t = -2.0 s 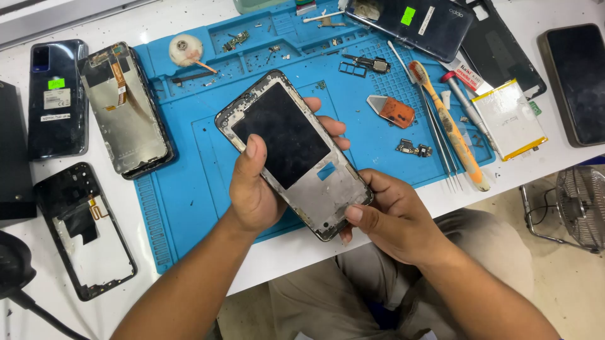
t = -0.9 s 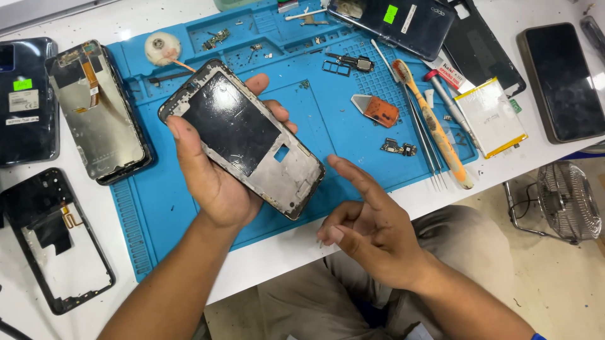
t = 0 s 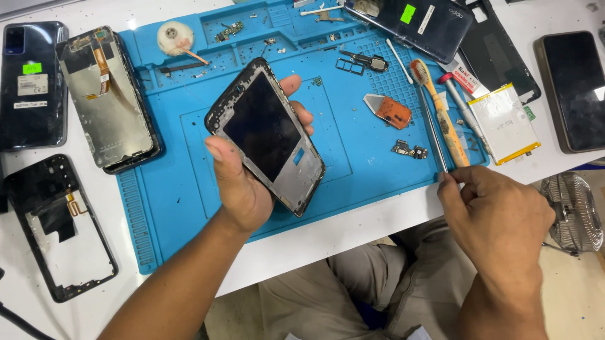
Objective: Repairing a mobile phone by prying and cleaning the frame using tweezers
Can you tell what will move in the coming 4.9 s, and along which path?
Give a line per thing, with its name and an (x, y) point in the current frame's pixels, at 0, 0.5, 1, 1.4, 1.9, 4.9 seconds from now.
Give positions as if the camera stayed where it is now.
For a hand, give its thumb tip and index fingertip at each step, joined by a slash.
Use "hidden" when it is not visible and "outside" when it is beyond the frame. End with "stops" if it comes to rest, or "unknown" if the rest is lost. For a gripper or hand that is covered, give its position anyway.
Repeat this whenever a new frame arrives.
phone midframe with black pad on silver plate: (266, 136) (317, 156) (320, 179) (323, 203) (320, 197) (302, 194)
long metal tweezers: (434, 134) (441, 162) (458, 161) (450, 225) (439, 234) (442, 231)
left hand: (210, 147)/(293, 83) (333, 223)/(314, 110) (356, 224)/(327, 133) (365, 231)/(338, 157) (362, 231)/(340, 144) (289, 259)/(245, 183)
right hand: (450, 181)/(457, 178) (460, 209)/(455, 192) (450, 210)/(437, 200) (392, 203)/(406, 200) (381, 210)/(395, 211) (386, 202)/(393, 208)

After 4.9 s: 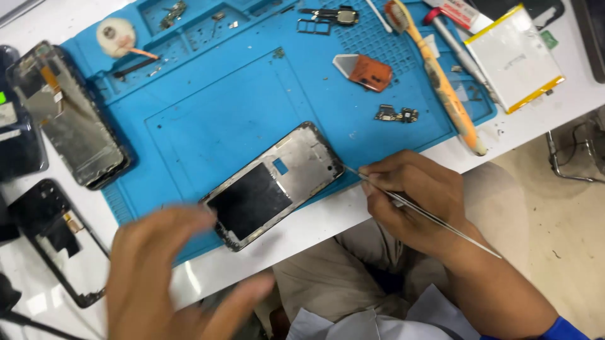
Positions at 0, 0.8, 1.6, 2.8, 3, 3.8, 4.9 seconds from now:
phone midframe with black pad on silver plate: (272, 186) (290, 173) (293, 193) (275, 173) (269, 171) (267, 182) (277, 184)
long metal tweezers: (423, 212) (428, 211) (437, 205) (406, 222) (403, 222) (381, 252) (385, 236)
left hand: (269, 255)/(207, 186) (329, 230)/(242, 97) (338, 222)/(280, 141) (318, 198)/(262, 115) (310, 195)/(254, 114) (303, 215)/(258, 137) (311, 221)/(263, 135)
right hand: (366, 182)/(374, 187) (373, 181)/(376, 185) (374, 184)/(382, 182) (362, 191)/(369, 190) (359, 193)/(366, 187) (352, 221)/(359, 223) (353, 211)/(360, 209)

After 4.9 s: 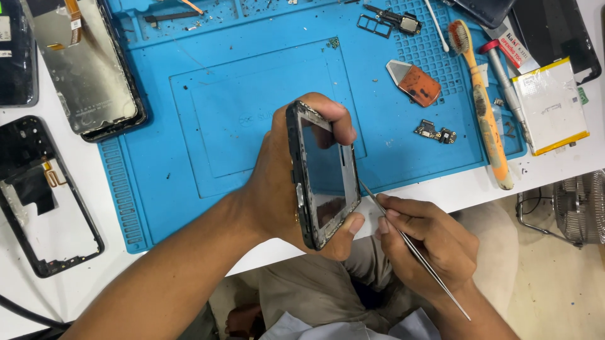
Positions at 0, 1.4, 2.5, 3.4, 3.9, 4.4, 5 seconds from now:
phone midframe with black pad on silver plate: (324, 174) (323, 168) (318, 160) (320, 160) (320, 162) (311, 145) (308, 138)
long metal tweezers: (415, 250) (398, 232) (409, 214) (411, 215) (406, 209) (397, 205) (410, 214)
left hand: (361, 219)/(337, 116) (356, 211)/(336, 117) (355, 208)/(332, 111) (354, 210)/(335, 110) (351, 208)/(335, 114) (344, 198)/(327, 101) (338, 192)/(323, 90)
right hand: (384, 218)/(391, 217) (374, 202)/(380, 203) (379, 179)/(384, 183) (380, 181)/(383, 187) (381, 174)/(383, 177) (373, 172)/(379, 173) (380, 181)/(384, 186)

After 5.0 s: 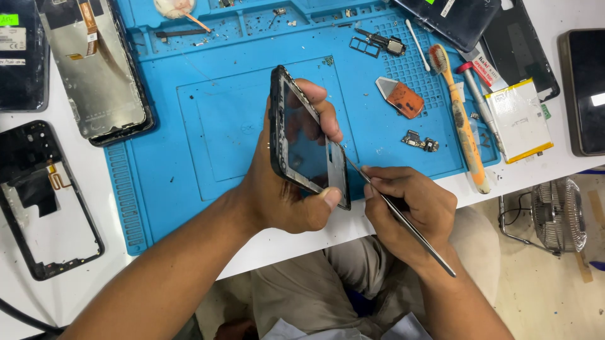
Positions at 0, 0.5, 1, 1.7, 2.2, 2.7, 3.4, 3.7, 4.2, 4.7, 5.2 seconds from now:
phone midframe with black pad on silver plate: (310, 142) (306, 133) (320, 143) (317, 142) (316, 141) (304, 149) (300, 145) stops
long metal tweezers: (400, 214) (399, 214) (403, 222) (387, 221) (424, 242) (410, 235) (398, 224) (394, 223) (398, 216) (404, 192) (393, 176)
left hand: (337, 189)/(323, 100) (331, 175)/(322, 92) (344, 201)/(338, 105) (341, 194)/(334, 103) (324, 136)/(315, 75) (310, 141)/(285, 41) (294, 115)/(283, 49) (298, 111)/(285, 43) (296, 103)/(288, 48) (291, 100)/(284, 47) (290, 101)/(281, 51)
right hand: (372, 184)/(376, 189) (367, 187)/(372, 189) (370, 192)/(373, 198) (361, 186)/(366, 194) (368, 210)/(374, 213) (361, 213)/(368, 214) (369, 213)/(370, 210) (367, 212)/(371, 214) (376, 213)/(376, 204) (383, 189)/(395, 183) (373, 172)/(386, 175)

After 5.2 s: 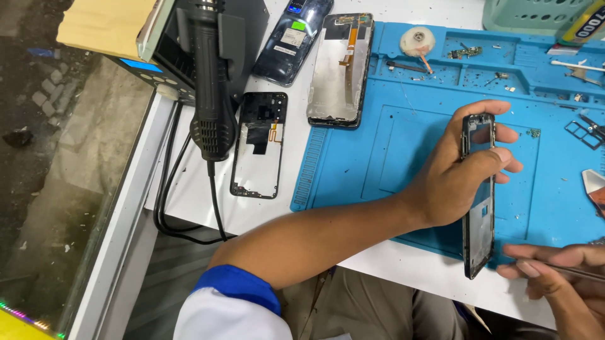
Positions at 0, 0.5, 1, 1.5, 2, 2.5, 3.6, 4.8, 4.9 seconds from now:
long metal tweezers: (560, 269) (556, 285) (580, 300) outside outside outside outside outside outside
left hand: (500, 153)/(506, 109) (500, 155)/(508, 110) (498, 157)/(508, 112) (496, 160)/(506, 113) (493, 165)/(505, 113) (496, 164)/(509, 113) stops
right hand: (533, 254)/(549, 264) (531, 264)/(528, 273) (539, 276)/(555, 284) (537, 292)/(548, 289) (532, 293)/(544, 296) (528, 293)/(543, 299) (517, 290)/(532, 304) (521, 294)/(539, 308) (520, 293)/(536, 309)

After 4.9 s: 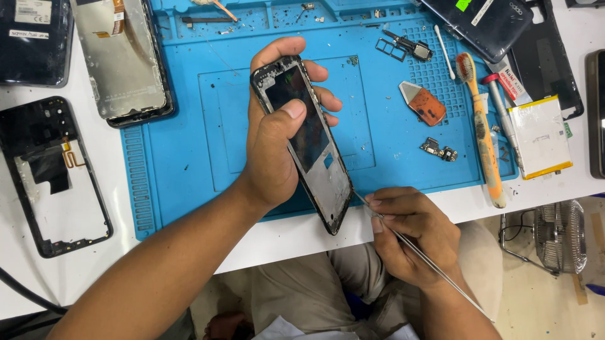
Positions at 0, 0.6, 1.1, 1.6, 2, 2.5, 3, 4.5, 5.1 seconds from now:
long metal tweezers: (424, 256) (418, 258) (415, 258) (405, 252) (405, 248) (412, 257) (408, 254) (394, 248) (405, 245)
left hand: (300, 108)/(303, 48) (300, 108)/(303, 48) (299, 107)/(302, 49) (292, 91)/(288, 43) (284, 92)/(263, 38) (290, 103)/(286, 52) (290, 101)/(288, 53) stops
right hand: (378, 219)/(392, 228) (378, 223)/(389, 231) (375, 221)/(387, 230) (369, 217)/(381, 226) (371, 218)/(379, 220) (372, 223)/(384, 231) (367, 223)/(378, 229) (356, 215)/(369, 223) (360, 212)/(371, 217)

